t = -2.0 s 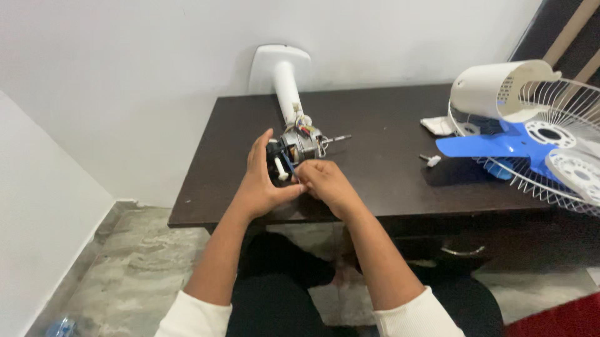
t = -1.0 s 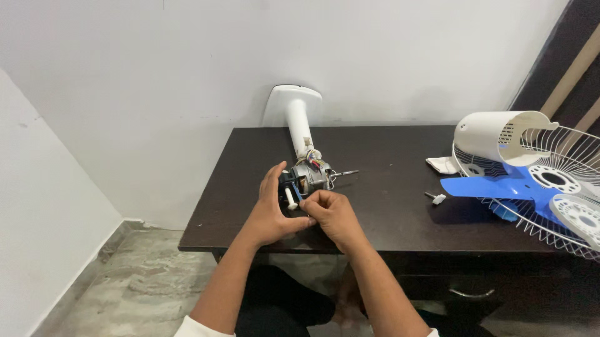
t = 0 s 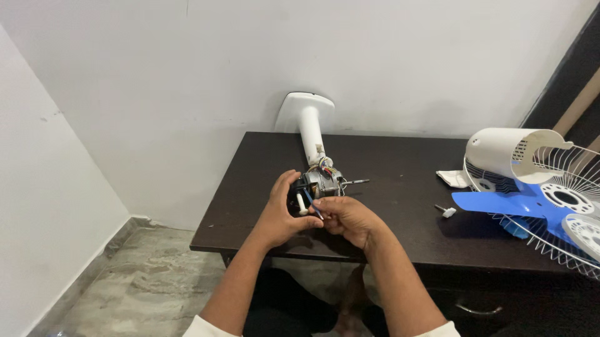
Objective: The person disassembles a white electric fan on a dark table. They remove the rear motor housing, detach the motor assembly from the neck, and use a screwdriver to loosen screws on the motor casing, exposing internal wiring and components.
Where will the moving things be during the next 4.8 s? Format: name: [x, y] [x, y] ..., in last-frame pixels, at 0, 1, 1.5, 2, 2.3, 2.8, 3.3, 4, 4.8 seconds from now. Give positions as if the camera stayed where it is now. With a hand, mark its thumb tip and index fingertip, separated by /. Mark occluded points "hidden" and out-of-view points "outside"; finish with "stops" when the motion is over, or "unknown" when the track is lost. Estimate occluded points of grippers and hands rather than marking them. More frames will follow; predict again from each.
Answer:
small blue screwdriver: [312, 203] [312, 203] [314, 197] [345, 193] [360, 209] [367, 212] stops
left hand: [321, 225]/[295, 173] [297, 191]/[300, 176] stops
right hand: [315, 201]/[317, 211] [312, 201]/[313, 212] [320, 200]/[319, 204] [348, 198]/[347, 199] [365, 209]/[370, 207] [311, 202]/[314, 207] [313, 189]/[313, 197] [309, 194]/[312, 196] [321, 195]/[322, 199]

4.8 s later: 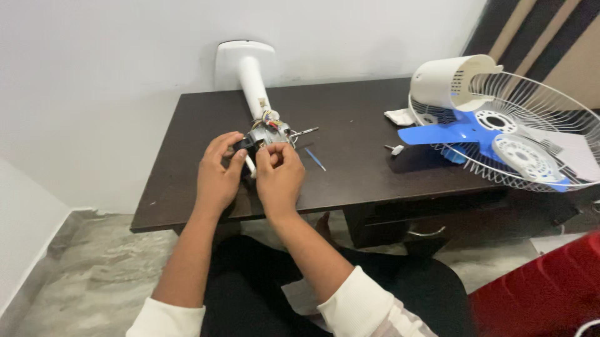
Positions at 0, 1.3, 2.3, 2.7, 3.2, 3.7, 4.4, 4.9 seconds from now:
white fan stand with base: [249, 74] [249, 74] [245, 70] [246, 66] [244, 70] [237, 54] [242, 60] [253, 72]
metal fan motor with black gearbox: [263, 142] [263, 146] [263, 140] [261, 142] [260, 138] [259, 145] [258, 153] [265, 157]
right hand: [264, 149]/[267, 153] [397, 162]/[408, 158] [256, 110]/[270, 118] [256, 103]/[266, 110] [244, 106]/[263, 114] [247, 102]/[252, 109] [256, 98]/[248, 110] [294, 107]/[299, 110]

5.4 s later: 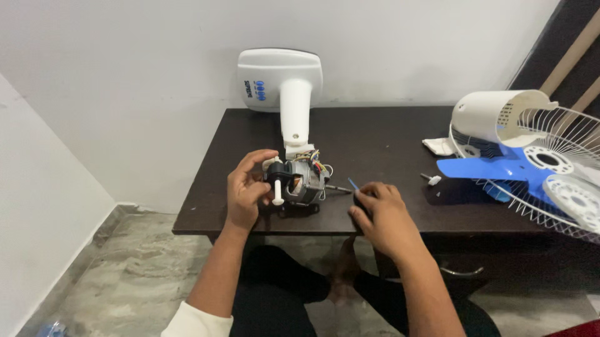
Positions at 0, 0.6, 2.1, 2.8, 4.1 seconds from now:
metal fan motor with black gearbox: [297, 182] [308, 176] [365, 160] [353, 177] [346, 190]
small blue screwdriver: [354, 186] [362, 207] [383, 181] [390, 207] [386, 197]
left hand: [264, 188]/[274, 156] [287, 186]/[290, 156] [374, 158]/[365, 110] [373, 181]/[369, 149] [364, 187]/[365, 158]
right hand: [351, 210]/[355, 195] [365, 238]/[361, 220] [387, 188]/[381, 186] [401, 212]/[389, 207] [393, 210]/[387, 204]

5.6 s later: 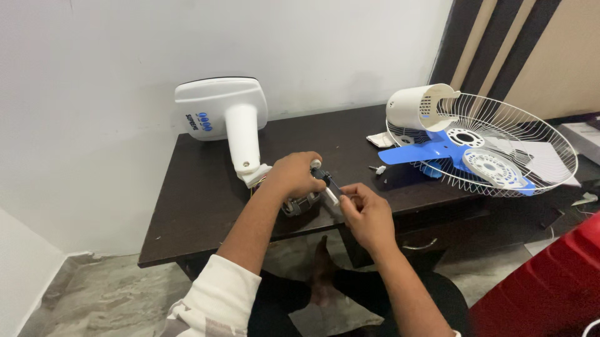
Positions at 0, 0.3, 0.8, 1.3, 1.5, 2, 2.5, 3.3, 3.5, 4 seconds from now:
left hand: [319, 189]/[317, 161] [319, 188]/[315, 161] [319, 185]/[323, 169] [319, 179]/[318, 168] [317, 174]/[320, 173] [318, 186]/[322, 169] [317, 185]/[329, 174] [319, 188]/[323, 172] stops
right hand: [342, 198]/[341, 193] [347, 192]/[345, 183] [339, 184]/[334, 187] [348, 187]/[339, 184] [348, 190]/[339, 185] [344, 192]/[339, 195] stops

